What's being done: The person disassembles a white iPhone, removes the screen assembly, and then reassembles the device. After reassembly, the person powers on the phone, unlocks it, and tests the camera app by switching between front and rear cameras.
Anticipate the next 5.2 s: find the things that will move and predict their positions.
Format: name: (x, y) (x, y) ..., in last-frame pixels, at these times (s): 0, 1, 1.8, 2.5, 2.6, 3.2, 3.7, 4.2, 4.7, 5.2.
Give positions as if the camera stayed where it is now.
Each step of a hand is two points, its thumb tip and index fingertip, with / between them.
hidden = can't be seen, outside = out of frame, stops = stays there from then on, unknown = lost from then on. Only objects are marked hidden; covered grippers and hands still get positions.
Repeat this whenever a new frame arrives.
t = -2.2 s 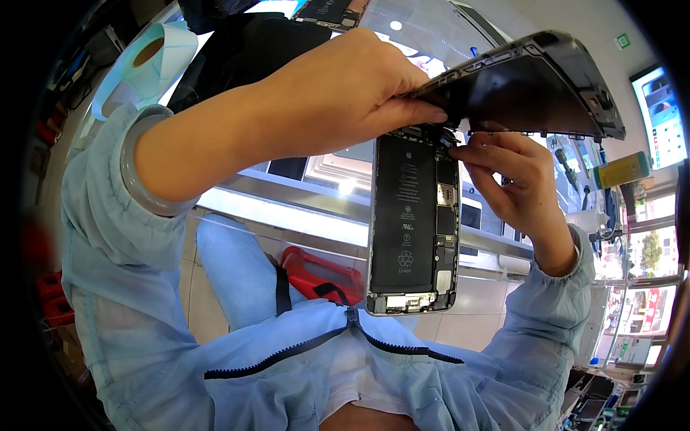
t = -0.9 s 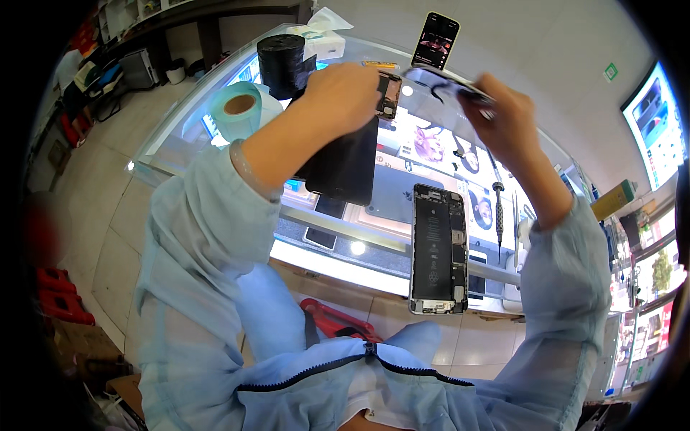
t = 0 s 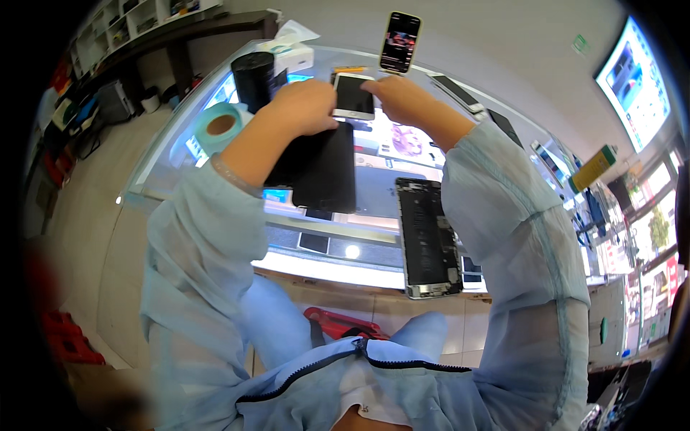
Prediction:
white iPhone with silver battery: hidden (464, 261) (447, 309) (454, 316) (454, 316) (453, 315) (449, 316) (430, 316) stops
small metal pry blade: hidden (513, 192) (513, 192) (513, 192) (513, 192) (513, 192) (513, 192) (513, 192) (513, 192) (530, 226)
left hand: (331, 125)/(321, 117) (411, 390)/(419, 374) (439, 298)/(449, 296) (449, 300)/(457, 304) (450, 300)/(457, 305) (450, 302)/(457, 303) (448, 311)/(455, 303) (432, 300)/(446, 296) (431, 311)/(444, 304) (432, 308)/(446, 302)
right hand: (384, 101)/(367, 88) (453, 276)/(478, 258) (466, 339)/(467, 314) (472, 351)/(472, 321) (473, 351)/(472, 321) (472, 351)/(472, 320) (466, 346)/(466, 321) (496, 322)/(500, 314) (517, 208)/(511, 204) (536, 241)/(535, 237)

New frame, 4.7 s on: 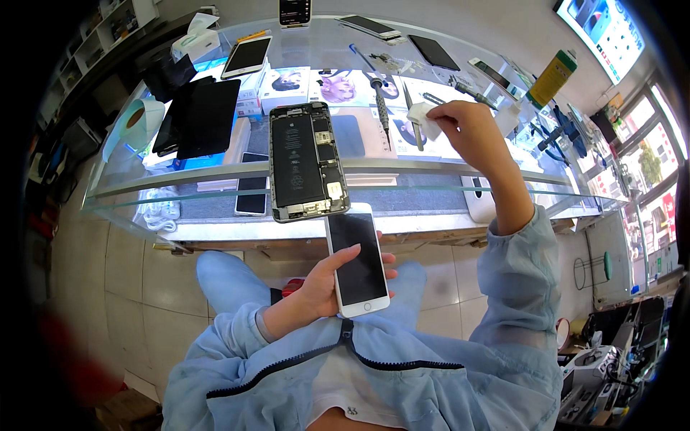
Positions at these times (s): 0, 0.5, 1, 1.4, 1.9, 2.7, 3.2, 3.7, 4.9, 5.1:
white iPhone with silver battery: (357, 259) (357, 256) (353, 252) (351, 261) (348, 264) (349, 272) (349, 269) (355, 263) (349, 256) (348, 255)
small metal pry blade: (433, 99) (468, 133) (486, 184) (420, 266) (418, 273) (412, 279) (406, 279) (405, 279) (392, 270) (390, 270)
left hand: (355, 245)/(381, 239) (356, 242)/(380, 236) (364, 256)/(367, 216) (380, 286)/(357, 218) (378, 288)/(351, 223) (380, 301)/(359, 233) (377, 301)/(376, 260) (376, 289)/(377, 252) (361, 270)/(365, 252) (359, 267)/(363, 251)
right hand: (444, 115)/(437, 112) (481, 151)/(479, 147) (489, 201)/(490, 188) (428, 270)/(432, 259) (421, 279)/(424, 269) (416, 284)/(419, 276) (408, 286)/(410, 275) (404, 285)/(407, 273) (394, 275)/(393, 266) (393, 275)/(389, 267)

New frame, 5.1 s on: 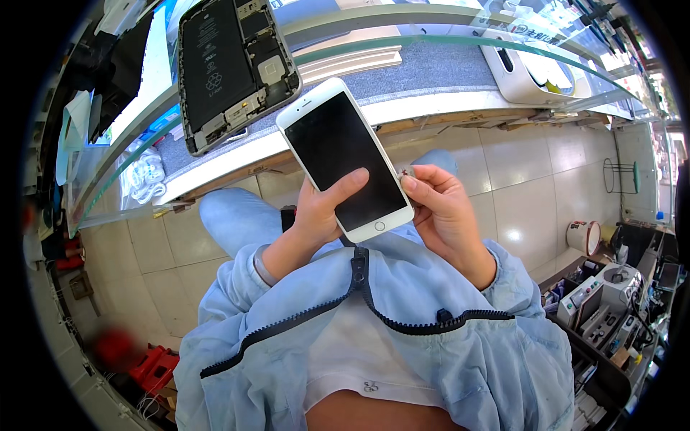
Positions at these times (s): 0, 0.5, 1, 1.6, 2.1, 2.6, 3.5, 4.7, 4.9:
small metal pry blade: (406, 173) (407, 165) (409, 155) (401, 177) (385, 214) (391, 215) (386, 205) (380, 186) (373, 184)
left hand: (362, 176)/(365, 151) (365, 182)/(358, 153) (377, 187)/(367, 151) (294, 131)/(365, 131) (295, 134)/(354, 129) (310, 136)/(343, 127) (355, 159)/(334, 124) (362, 152)/(331, 138) (368, 158)/(336, 140)
right hand: (411, 180)/(405, 168) (408, 174)/(413, 159) (412, 164)/(411, 152) (403, 184)/(408, 171) (389, 219)/(395, 212) (398, 218)/(402, 212) (389, 211)/(394, 204) (384, 191)/(386, 182) (377, 191)/(381, 180)

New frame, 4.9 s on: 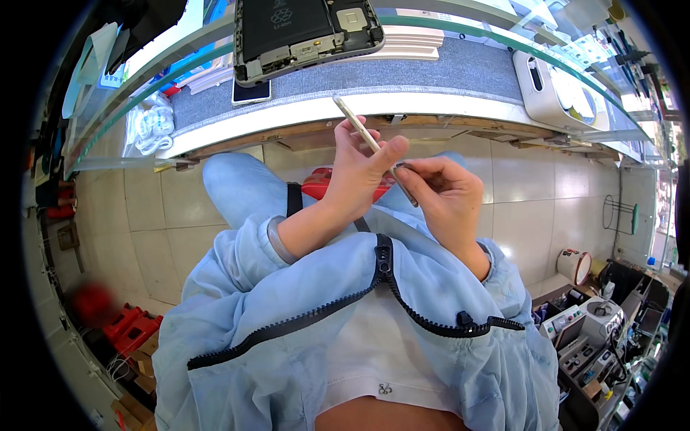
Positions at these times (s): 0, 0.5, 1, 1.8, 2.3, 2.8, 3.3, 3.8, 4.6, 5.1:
white iPhone with silver battery: (374, 148) (359, 141) (356, 143) (370, 154) (360, 146) (380, 152) (405, 156) (403, 142) (403, 154) (409, 167)
small metal pry blade: (399, 168) (391, 179) (388, 175) (396, 171) (386, 173) (460, 88) hidden hidden hidden hidden
left hand: (401, 141)/(365, 120) (355, 121)/(352, 115) (376, 128)/(348, 122) (388, 135)/(357, 123) (391, 141)/(356, 132) (353, 108)/(392, 130) (390, 107)/(442, 132) (366, 91)/(437, 118) (365, 113)/(418, 124) (402, 169)/(427, 146)
right hand: (402, 176)/(407, 166) (396, 186)/(402, 178) (393, 182)/(394, 176) (397, 178)/(400, 171) (388, 181)/(389, 177) (457, 84)/(464, 86) (554, 98)/(562, 82) (431, 217)/(431, 159) (442, 230)/(417, 198) (451, 240)/(432, 213)

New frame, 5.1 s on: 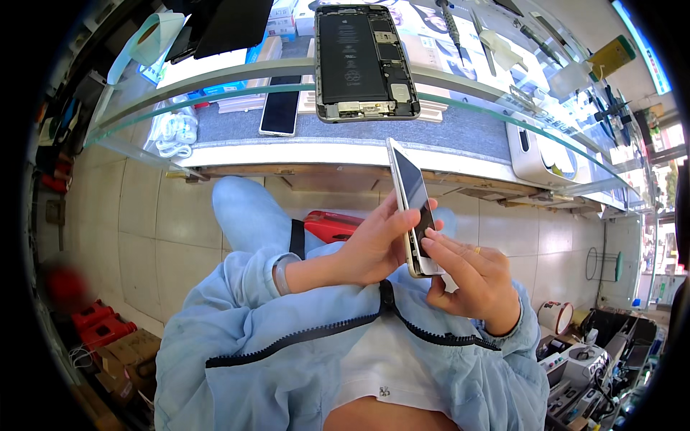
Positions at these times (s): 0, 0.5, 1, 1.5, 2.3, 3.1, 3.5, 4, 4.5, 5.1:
white iPhone with silver battery: (415, 207) (416, 213) (419, 227) (437, 231) (437, 246) (434, 249) (437, 258) (438, 269) stops
left hand: (412, 207)/(429, 193) (421, 256)/(434, 202) (412, 262)/(438, 216) (429, 269)/(459, 220) (438, 152)/(481, 171) (449, 138)/(493, 170) (457, 142)/(500, 179) (455, 153)/(497, 183) (469, 155)/(504, 195) (455, 150)/(492, 184)
right hand: (444, 269)/(432, 243) (452, 276)/(441, 250) (502, 262)/(496, 231) (597, 184)/(600, 157) (589, 173)/(607, 154) (481, 218)/(488, 205) (482, 223)/(485, 207) (486, 231)/(487, 216) (488, 238)/(488, 222) (505, 246)/(514, 241)

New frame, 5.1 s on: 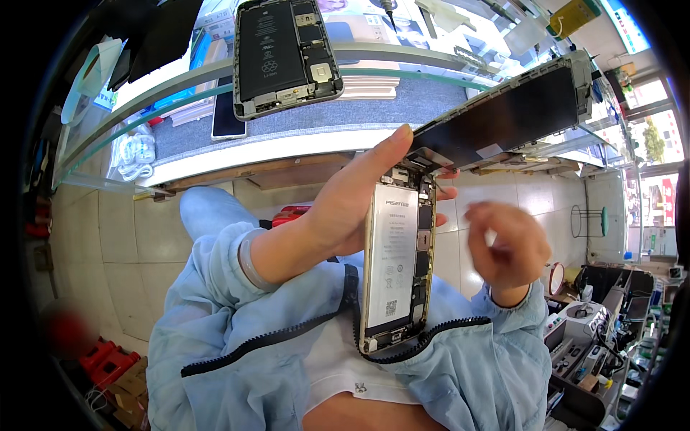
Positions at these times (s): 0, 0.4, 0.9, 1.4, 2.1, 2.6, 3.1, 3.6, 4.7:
white iPhone with silver battery: (398, 255) (399, 260) (402, 262) (408, 260) (419, 246) (407, 239) (399, 245) (398, 250) (413, 253)
left hand: (395, 124)/(446, 155) (404, 127)/(454, 164) (411, 131)/(457, 165) (395, 128)/(452, 152) (426, 160)/(452, 146) (371, 140)/(419, 130) (332, 119)/(420, 136) (368, 130)/(434, 144) (405, 158)/(437, 136)
right hand: (471, 219)/(479, 214) (441, 209)/(442, 193) (448, 213)/(443, 205) (447, 199)/(464, 190) (441, 179)/(447, 168) (451, 187)/(464, 178) (484, 189)/(473, 191) (447, 187)/(453, 178) (422, 182)/(441, 173)

